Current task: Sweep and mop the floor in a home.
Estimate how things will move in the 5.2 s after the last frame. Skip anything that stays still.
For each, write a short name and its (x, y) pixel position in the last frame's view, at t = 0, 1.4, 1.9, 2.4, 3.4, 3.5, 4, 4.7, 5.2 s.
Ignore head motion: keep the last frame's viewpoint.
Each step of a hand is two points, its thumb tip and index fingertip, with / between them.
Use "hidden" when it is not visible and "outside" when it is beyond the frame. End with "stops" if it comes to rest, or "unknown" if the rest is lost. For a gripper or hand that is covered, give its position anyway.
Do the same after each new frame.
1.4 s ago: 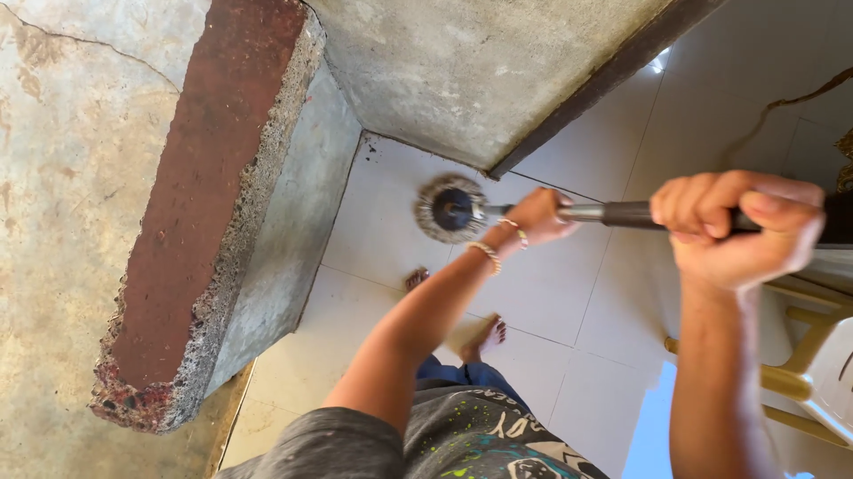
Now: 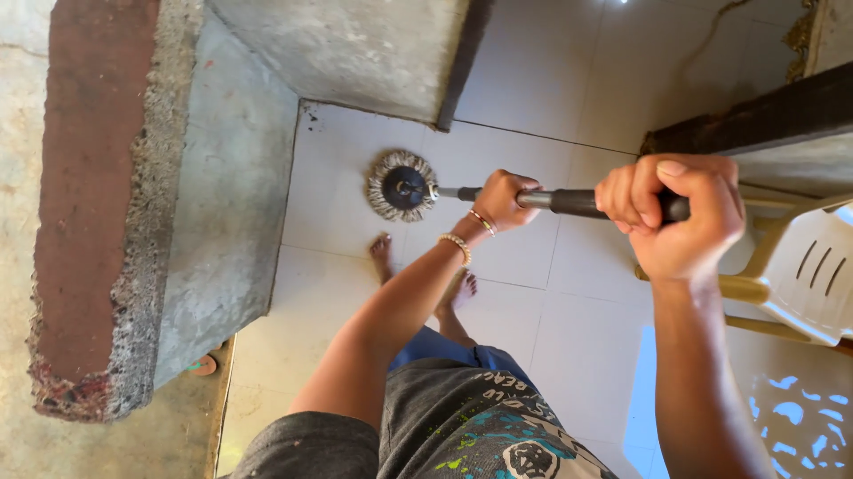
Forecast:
spin mop with round head and metal handle: (469, 194) (606, 229) (475, 196) (363, 165) (306, 161) (312, 169) (303, 147) (294, 167) (331, 186)
left hand: (537, 198)/(532, 201) (675, 268)/(686, 265) (549, 229)/(556, 224) (442, 200)/(451, 195) (391, 191)/(395, 186) (399, 193)/(401, 190) (391, 182)/(390, 176) (387, 171)/(388, 168) (416, 202)/(412, 199)
right hand: (676, 175)/(667, 226) outside (723, 242)/(691, 273) (518, 205)/(503, 232) (405, 202)/(405, 219) (416, 196)/(418, 216) (400, 196)/(403, 213) (391, 149)/(398, 170) (456, 229)/(459, 245)

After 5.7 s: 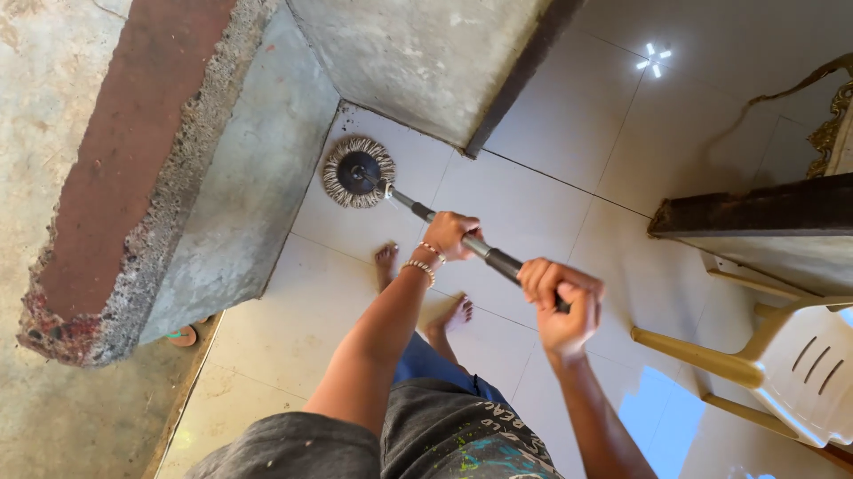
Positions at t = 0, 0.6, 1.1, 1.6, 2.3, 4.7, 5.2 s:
spin mop with round head and metal handle: (422, 212) (573, 248) (604, 260) (519, 255) (416, 249) (672, 440) (633, 422)
left hand: (478, 239)/(476, 238) (654, 272)/(644, 271) (713, 310)/(703, 299) (611, 296)/(610, 279) (496, 285)/(502, 269) outside outside
right hand: (566, 293)/(557, 307) outside/(836, 360) (850, 333)/(850, 333) (782, 313)/(771, 349) (672, 317)/(634, 333) unknown

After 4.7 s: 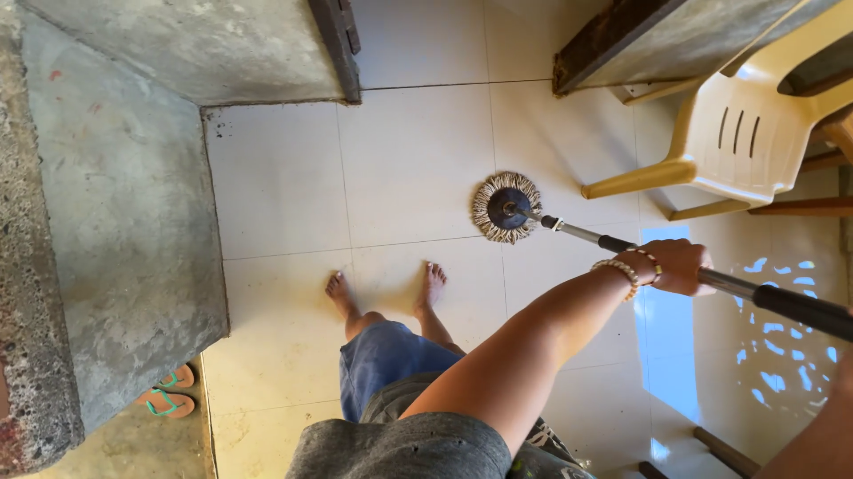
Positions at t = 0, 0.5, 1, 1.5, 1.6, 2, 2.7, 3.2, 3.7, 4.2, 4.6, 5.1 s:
spin mop with round head and metal handle: (614, 245) (571, 246) (455, 250) (312, 265) (297, 266) (252, 271) (429, 263) (518, 261) (450, 261) (315, 280) (277, 289) (344, 272)
left hand: (711, 291)/(681, 287) (669, 284)/(649, 288) (542, 278)/(536, 268) (395, 285)/(396, 279) (377, 286)/(378, 279) (347, 274)/(348, 272) (516, 283)/(516, 265) (609, 298)/(581, 293) (529, 295)/(513, 290) (400, 302)/(393, 301) (364, 305)/(354, 308) (423, 273)/(417, 263)

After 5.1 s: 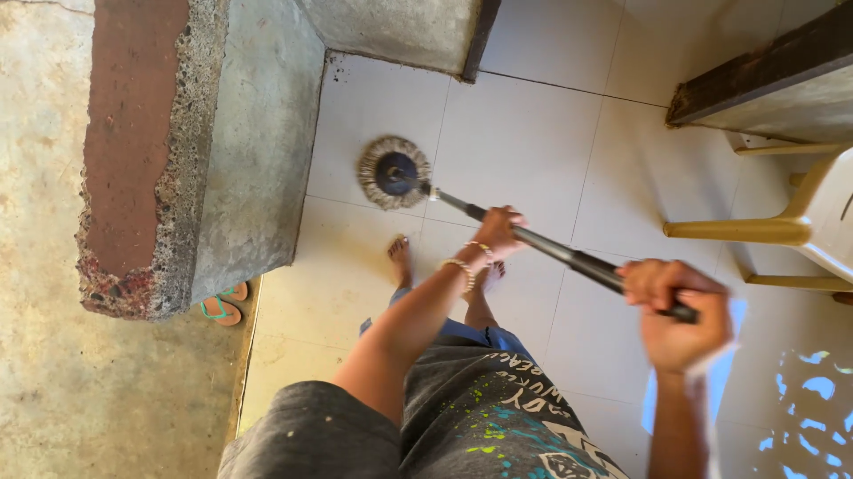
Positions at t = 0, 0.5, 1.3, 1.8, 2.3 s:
spin mop with round head and metal handle: (476, 213) (593, 236) (516, 182) (468, 73) outside
left hand: (529, 241)/(524, 231) (659, 280)/(649, 264) (571, 215)/(553, 212) (528, 64)/(522, 74) (459, 42)/(432, 29)
right hand: (687, 291)/(669, 314) outside (766, 234)/(729, 257) outside outside

